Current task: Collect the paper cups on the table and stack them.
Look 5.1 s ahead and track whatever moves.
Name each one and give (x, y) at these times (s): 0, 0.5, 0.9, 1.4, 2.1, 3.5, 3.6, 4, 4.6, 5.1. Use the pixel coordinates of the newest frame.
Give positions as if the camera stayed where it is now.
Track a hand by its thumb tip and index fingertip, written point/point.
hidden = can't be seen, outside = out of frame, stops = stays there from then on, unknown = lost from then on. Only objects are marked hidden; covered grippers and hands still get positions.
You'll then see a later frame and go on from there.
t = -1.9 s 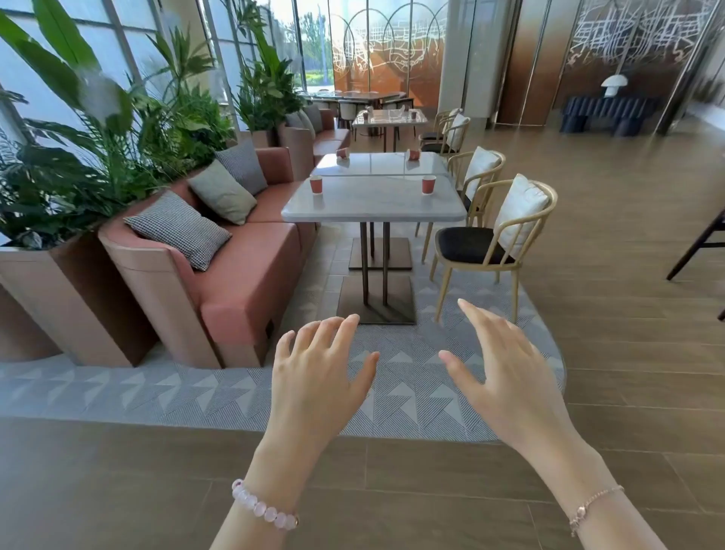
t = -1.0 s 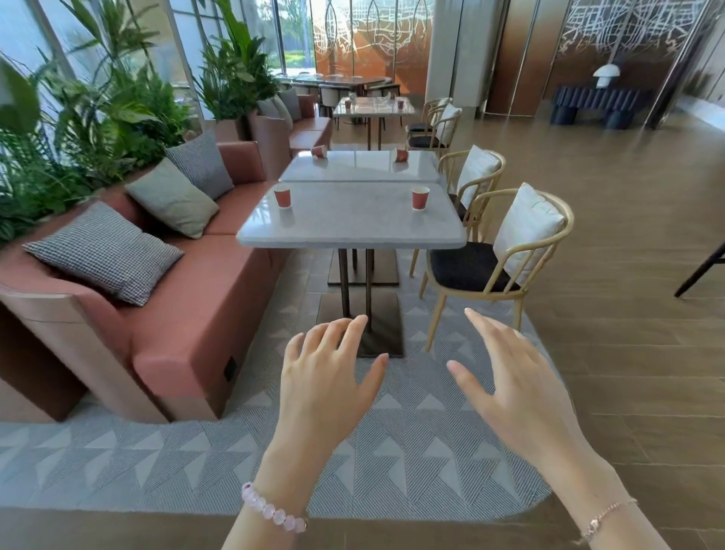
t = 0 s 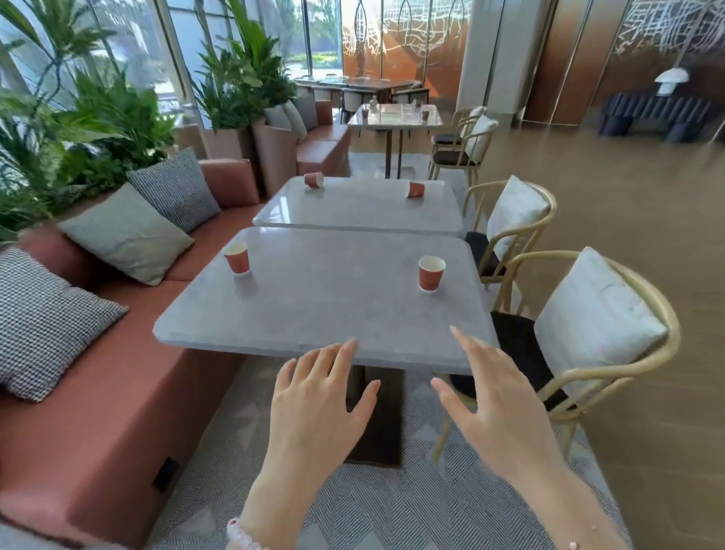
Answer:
red paper cup: (431, 273) (431, 273) (431, 273) (431, 273) (431, 273) (411, 234) (405, 229) (375, 226) (296, 232) (261, 238)
left hand: (371, 389)/(349, 350) (390, 284)/(378, 263) (390, 255)/(385, 249) (398, 260)/(392, 255) (405, 263)/(397, 263) (370, 234)/(359, 232) (364, 230)/(351, 228) (336, 236)/(322, 225) (257, 252)/(244, 239) (230, 255)/(220, 247)
right hand: (433, 381)/(450, 325) (419, 272)/(435, 245) (415, 260)/(428, 241) (423, 270)/(435, 254) (423, 286)/(451, 277) (399, 246)/(413, 229) (394, 243)/(408, 226) (365, 242)/(378, 222) (288, 249)/(300, 229) (250, 252)/(265, 236)

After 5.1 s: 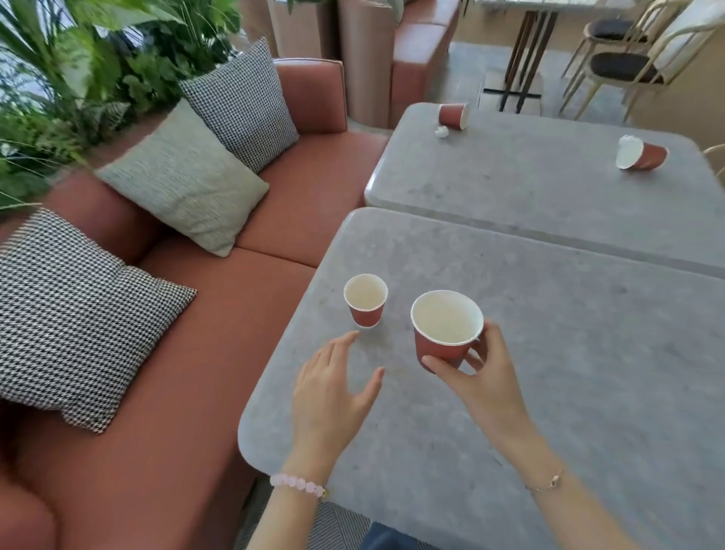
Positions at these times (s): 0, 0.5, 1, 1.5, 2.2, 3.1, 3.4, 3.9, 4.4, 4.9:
red paper cup: (445, 331) (446, 322) (456, 321) (475, 328) (535, 386) (721, 466) outside outside hidden hidden
red paper cup: (366, 301) (366, 301) (364, 298) (387, 284) (542, 297) outside outside outside hidden hidden
left hand: (382, 368)/(357, 336) (373, 334)/(332, 305) (384, 312)/(354, 284) (405, 300)/(377, 266) (572, 331)/(530, 270) outside/(717, 378) outside outside outside unknown
right hand: (423, 365)/(453, 326) (424, 350)/(455, 314) (431, 349)/(463, 314) (449, 354)/(485, 319) (511, 412)/(552, 376) (687, 472)/outside outside outside unknown

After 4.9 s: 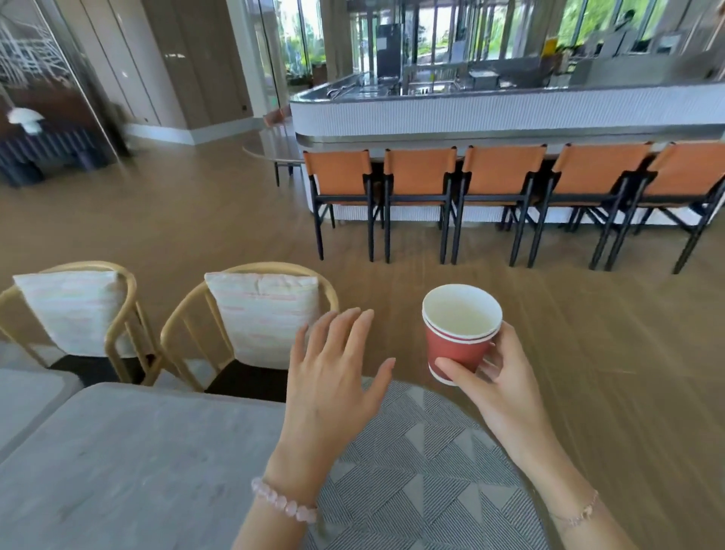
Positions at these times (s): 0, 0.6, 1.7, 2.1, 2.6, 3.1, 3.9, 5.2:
red paper cup: (457, 355) (478, 255) (403, 151) (362, 143) (284, 144) (210, 153) (106, 155) outside
red paper cup: (461, 316) (481, 231) (403, 140) (359, 133) (279, 136) (202, 145) (97, 148) outside
left hand: (388, 356)/(365, 319) (429, 255)/(411, 238) (381, 152)/(370, 147) (344, 145)/(331, 142) (268, 149)/(254, 146) (197, 158)/(182, 156) (94, 163)/(76, 159) outside
right hand: (435, 368)/(465, 319) (466, 265)/(482, 237) (398, 156)/(405, 143) (359, 147)/(359, 135) (283, 147)/(280, 139) (209, 156)/(204, 147) (107, 158)/(99, 151) outside

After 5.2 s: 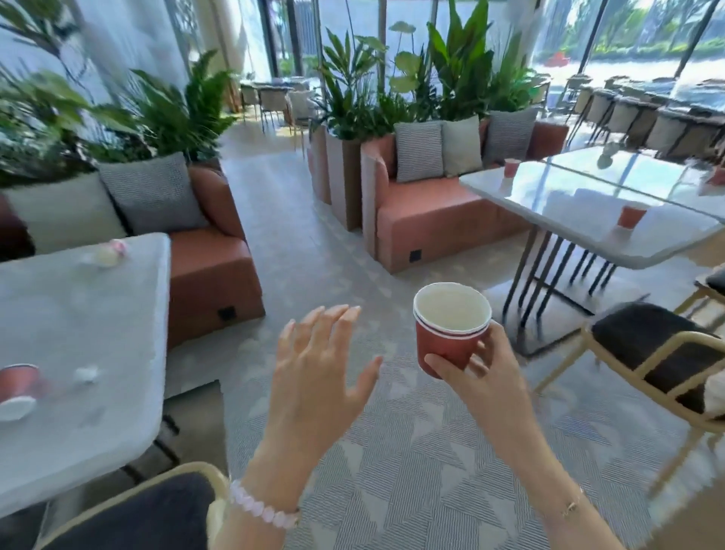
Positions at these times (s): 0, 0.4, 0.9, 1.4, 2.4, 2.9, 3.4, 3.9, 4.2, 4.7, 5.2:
red paper cup: (446, 348) (353, 282) (266, 211) (211, 191) (104, 202) (53, 247) (31, 266) (21, 283) (18, 284) (21, 285) (47, 285)
red paper cup: (452, 312) (351, 256) (264, 194) (206, 177) (87, 194) (27, 239) (1, 261) outside outside outside (20, 286)
red paper cup: (17, 390) (17, 390) (17, 390) (17, 390) (17, 390) (17, 390) (17, 390) (17, 390) (10, 386) outside outside
left hand: (376, 355)/(353, 313) (302, 288)/(279, 269) (228, 215)/(211, 201) (185, 201)/(166, 193) (85, 206)/(57, 215) (43, 255)/(12, 271) (35, 303)/outside (26, 359)/outside (36, 375)/outside (17, 349)/outside outside
right hand: (422, 364)/(455, 323) (340, 297)/(354, 261) (257, 222)/(267, 196) (206, 201)/(209, 178) (106, 213)/(90, 192) (59, 252)/(32, 242) (40, 274)/(7, 259) (31, 287)/outside (28, 289)/outside (30, 290)/outside (55, 289)/(25, 284)

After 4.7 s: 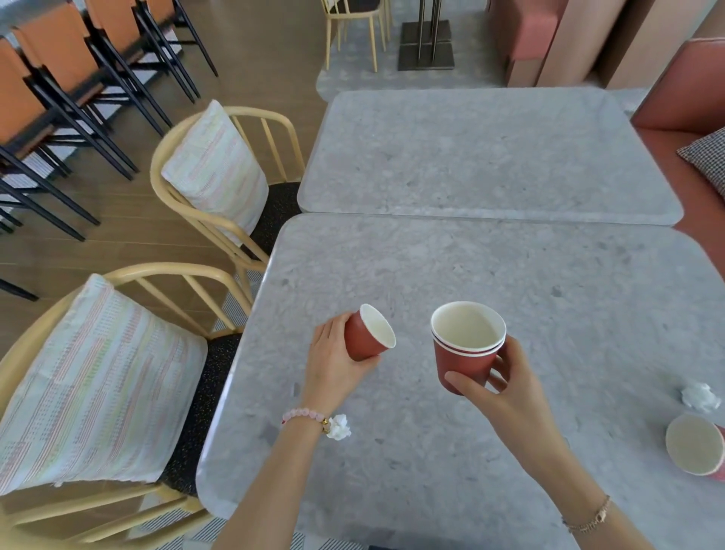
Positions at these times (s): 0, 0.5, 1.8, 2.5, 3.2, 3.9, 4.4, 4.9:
red paper cup: (464, 365) (468, 400) (516, 380) (572, 409) outside outside outside outside
red paper cup: (468, 329) (467, 362) (519, 360) (583, 388) outside outside outside outside
red paper cup: (367, 333) (389, 299) (524, 329) (597, 356) outside outside outside outside
red paper cup: (698, 446) (698, 446) (698, 446) (698, 446) (698, 446) (698, 446) (698, 446) (712, 454)
left hand: (382, 358)/(355, 315) (413, 313)/(379, 278) (442, 360)/(422, 322) (480, 393)/(460, 346) (656, 476)/(634, 419) outside/(716, 456) (696, 488)/(653, 428) (709, 483)/(685, 403)
right hand: (446, 380)/(473, 333) (451, 415)/(476, 366) (492, 394)/(528, 343) (545, 420)/(590, 373) (720, 512)/outside outside outside outside

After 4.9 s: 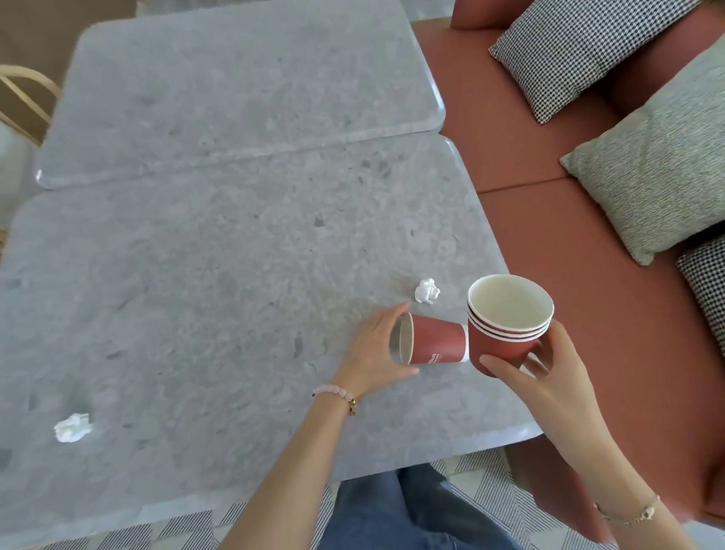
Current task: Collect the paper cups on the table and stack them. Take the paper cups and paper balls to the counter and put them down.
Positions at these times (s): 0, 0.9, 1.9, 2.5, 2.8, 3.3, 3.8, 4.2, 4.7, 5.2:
red paper cup: (500, 350) (472, 342) (403, 346) (418, 326) (431, 312) (449, 300) (441, 319) (335, 357) (167, 386) (110, 406)
red paper cup: (507, 335) (474, 324) (403, 332) (417, 308) (434, 293) (454, 281) (443, 299) (330, 337) (162, 366) (108, 389)
red paper cup: (511, 305) (475, 296) (402, 327) (417, 301) (434, 286) (456, 273) (442, 292) (328, 329) (159, 359) (106, 381)
red paper cup: (433, 340) (381, 291) (385, 298) (415, 272) (434, 254) (455, 236) (436, 256) (310, 300) (136, 329) (90, 349)
left hand: (417, 368)/(405, 303) (403, 314)/(357, 236) (402, 326)/(372, 243) (350, 292)/(346, 251) (342, 298)/(334, 266) (343, 303)/(327, 266) (350, 350)/(320, 309) (236, 412)/(199, 381) (82, 442)/(54, 419) (85, 436)/(58, 407)
right hand: (479, 363)/(509, 317) (453, 357)/(481, 305) (383, 358)/(404, 309) (400, 339)/(427, 286) (410, 330)/(441, 272) (428, 318)/(462, 255) (427, 346)/(441, 273) (323, 389)/(326, 311) (158, 412)/(161, 345) (94, 431)/(112, 363)

